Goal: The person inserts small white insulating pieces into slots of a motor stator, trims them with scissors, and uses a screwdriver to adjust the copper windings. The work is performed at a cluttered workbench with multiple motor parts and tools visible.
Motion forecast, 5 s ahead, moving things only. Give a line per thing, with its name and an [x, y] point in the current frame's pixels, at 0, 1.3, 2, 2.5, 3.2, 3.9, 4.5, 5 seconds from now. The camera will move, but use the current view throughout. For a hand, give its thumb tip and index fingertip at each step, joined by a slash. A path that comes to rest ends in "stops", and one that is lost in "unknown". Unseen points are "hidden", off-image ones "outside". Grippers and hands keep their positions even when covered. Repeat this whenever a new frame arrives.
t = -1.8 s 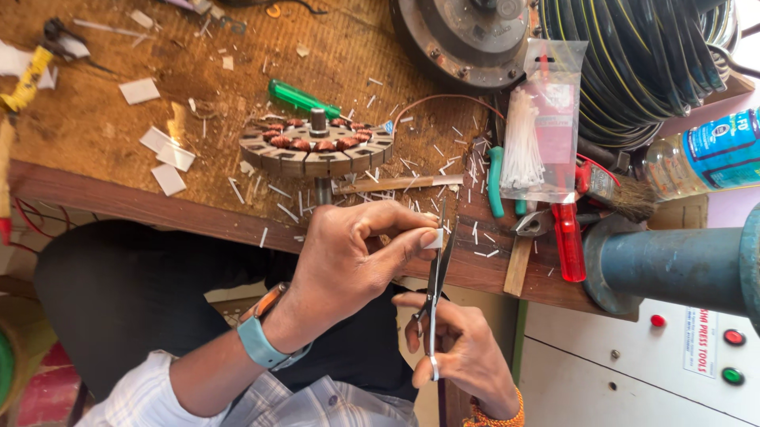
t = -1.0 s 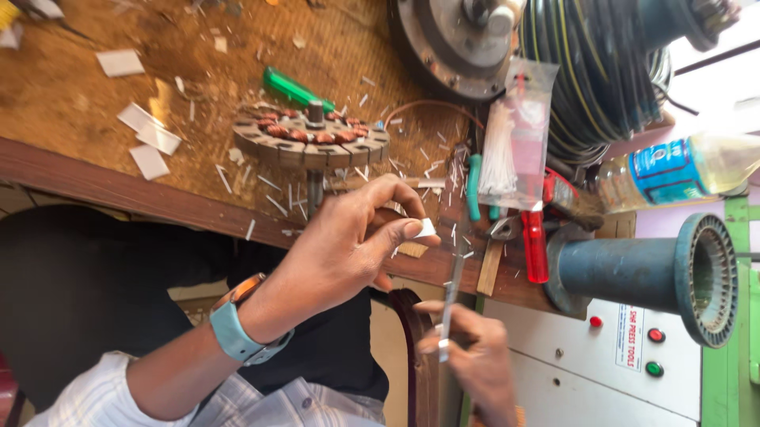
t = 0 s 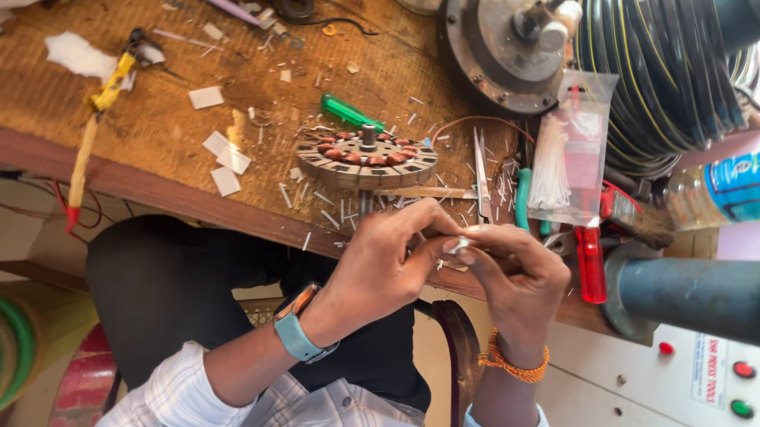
small white insulating piece: [460, 244] [445, 247] [457, 246] [456, 272] [439, 259] [454, 282] [438, 301] [448, 291]
left hand: [452, 245]/[456, 237] [443, 251]/[441, 243] [450, 257]/[461, 239] [451, 275]/[453, 266] [443, 260]/[443, 253] [449, 313]/[469, 274] [445, 313]/[454, 288] [450, 294]/[458, 271]
right hand: [464, 247]/[476, 229] [457, 269]/[455, 244] [449, 243]/[466, 241] [454, 275]/[469, 264] [437, 256]/[442, 249] [449, 274]/[444, 266] [443, 292]/[435, 288] [452, 279]/[442, 272]

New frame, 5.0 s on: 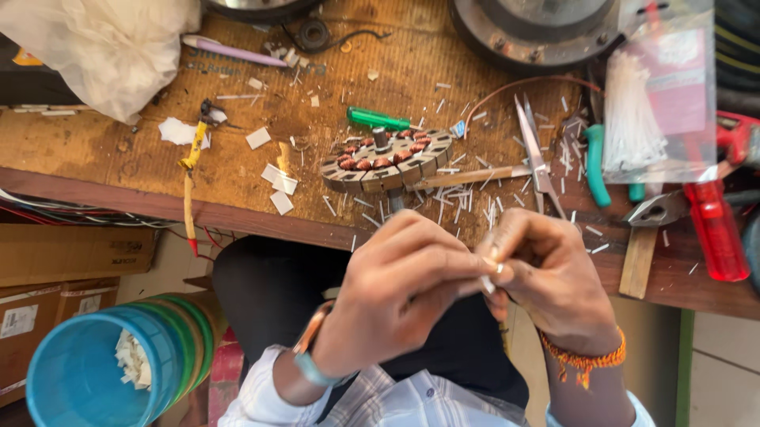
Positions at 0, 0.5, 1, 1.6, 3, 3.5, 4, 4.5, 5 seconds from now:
motor stator with copper windings and shaft: [386, 160] [392, 158] [378, 149] [383, 148] [408, 165] [404, 176] [410, 174] [454, 159] [448, 160]
small white insulating piece: [489, 279] [553, 210] [416, 180] [424, 176] [444, 176] [437, 184] [433, 183] [434, 174] [435, 165]
left hand: [481, 283]/[485, 258] [397, 177]/[408, 111] [392, 162]/[383, 116] [395, 162]/[401, 113] [425, 173]/[435, 138] [422, 194]/[438, 138] [417, 192]/[426, 149] [434, 184]/[427, 172] [433, 181]/[424, 169]
right hand: [499, 265]/[495, 259] [553, 215]/[548, 202] [423, 172]/[424, 170] [427, 168]/[433, 163] [459, 173]/[453, 168] [449, 183]/[451, 172] [454, 184]/[446, 174] [479, 172]/[474, 164] [481, 181]/[467, 166]

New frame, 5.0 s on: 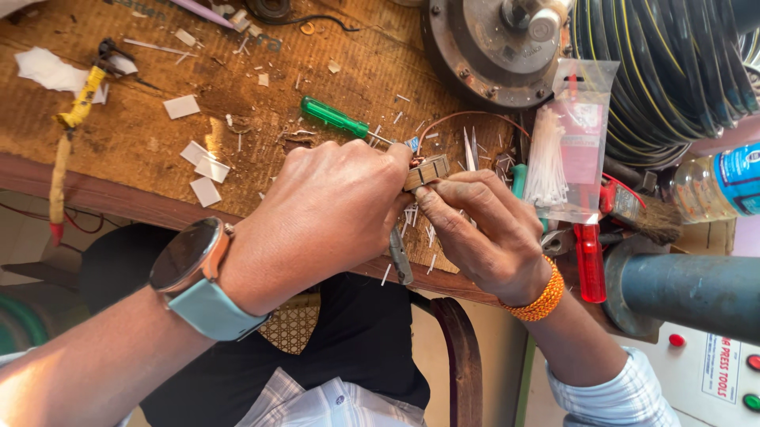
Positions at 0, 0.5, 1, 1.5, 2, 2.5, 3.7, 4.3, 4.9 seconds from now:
motor stator with copper windings and shaft: [406, 178] [384, 160] [380, 153] [353, 189] [360, 194] [359, 219] [359, 227] [355, 223] [340, 226]
small white insulating piece: [394, 181] [397, 172] [384, 187] [371, 202] [376, 208] hidden hidden hidden hidden
left hand: [386, 195]/[378, 182] [383, 181]/[384, 158] [378, 177]/[375, 160] [366, 223]/[383, 168] [369, 214]/[347, 182] [382, 239]/[353, 212] [391, 274]/[357, 230] [390, 249]/[346, 225] [352, 247]/[325, 212]
right hand: [431, 202]/[426, 187] [424, 189]/[408, 170] [414, 177]/[393, 158] [369, 208]/[395, 158] [380, 207]/[398, 154] [380, 234]/[390, 191] [389, 248]/[397, 200] [384, 245]/[392, 190] [390, 229]/[383, 201]

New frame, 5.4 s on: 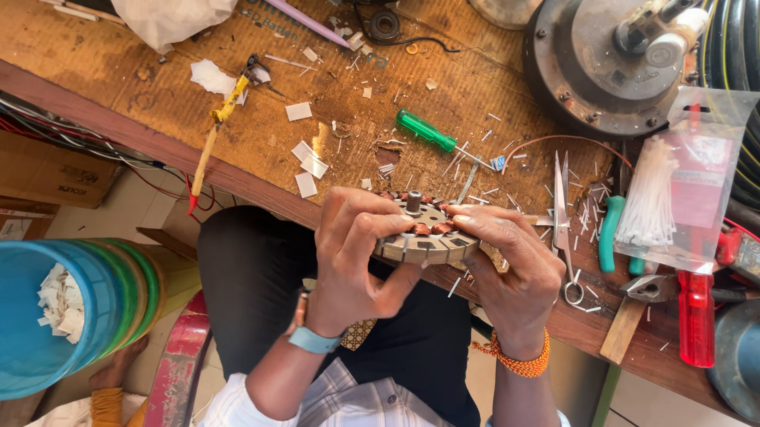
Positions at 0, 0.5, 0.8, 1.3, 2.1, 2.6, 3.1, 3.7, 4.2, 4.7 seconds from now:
motor stator with copper windings and shaft: [416, 230] [419, 225] [423, 213] [420, 184] [431, 201] [434, 206] [438, 233] [438, 241] stops
green-handled screwdriver: [439, 139] [439, 139] [439, 139] [725, 134] [529, 234] [520, 256] [642, 323] [551, 316] [540, 338] [547, 301]
left hand: [422, 252]/[404, 221] [433, 246]/[417, 220] [433, 241]/[439, 181] [426, 204]/[434, 161] [442, 225]/[453, 178] [453, 222]/[458, 192] [444, 253]/[460, 212] [437, 272]/[462, 242] [441, 275]/[468, 243] [438, 274]/[469, 238]
right hand: [459, 246]/[462, 217] [463, 250]/[465, 212] [488, 141]/[485, 120] [614, 139]/[618, 124] [490, 233]/[502, 208] [477, 241]/[490, 220] [592, 314]/[608, 281] [519, 303]/[524, 284] [490, 313]/[506, 292] [516, 284]/[531, 261]

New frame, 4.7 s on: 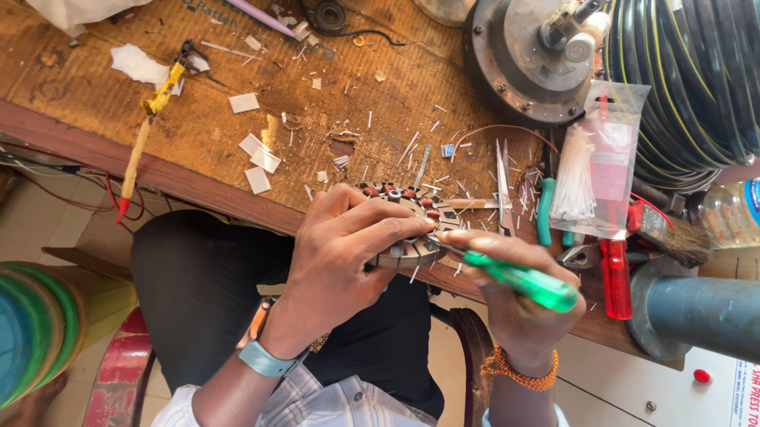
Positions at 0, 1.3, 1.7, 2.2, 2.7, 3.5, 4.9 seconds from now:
motor stator with copper windings and shaft: [400, 225] [382, 156] [390, 165] [391, 168] [395, 165] [393, 168] [384, 171]
green-handled screwdriver: [501, 272] [570, 230] [514, 240] [491, 223] [467, 259] [487, 221] [413, 140]
left hand: [400, 260]/[428, 221] [369, 178]/[380, 141] [381, 183]/[400, 152] [381, 187]/[423, 148] [381, 184]/[424, 157] [395, 177]/[430, 152] [357, 199]/[389, 158]
right hand: [472, 261]/[484, 238] [556, 237]/[550, 213] [487, 238]/[511, 223] [463, 215]/[481, 200] [443, 240]/[462, 232] [459, 210]/[478, 193] [410, 199]/[396, 131]

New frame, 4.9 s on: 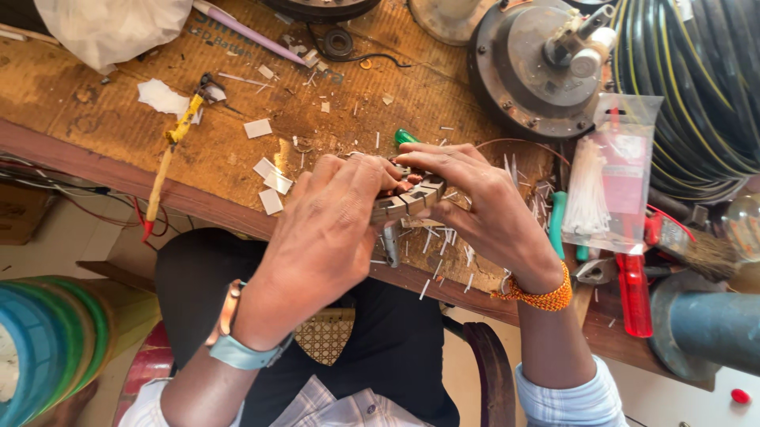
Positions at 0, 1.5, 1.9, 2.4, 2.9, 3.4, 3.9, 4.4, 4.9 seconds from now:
steel scissors: [511, 176] [511, 176] [529, 232] [519, 298] [558, 324] [550, 317] [566, 306] [462, 345] [455, 340]
small white insulating piece: [271, 200] [266, 206] [246, 258] [343, 316] [442, 325] [443, 330] [452, 297] [440, 293] [433, 298]
left hand: [365, 219]/[395, 180] [274, 207]/[256, 201] [253, 260]/[238, 258] [341, 321]/[340, 309] [432, 327]/[434, 317] [446, 337]/[444, 326] [442, 310]/[458, 296] [437, 288]/[438, 279] [430, 288]/[428, 288]
right hand: [419, 217]/[403, 152] [547, 270]/[549, 262] [507, 289]/[532, 267] [511, 357]/[542, 306] [452, 340]/[461, 298] [448, 336]/[459, 317] [448, 313]/[464, 294] outside/[406, 369] outside/[411, 385]

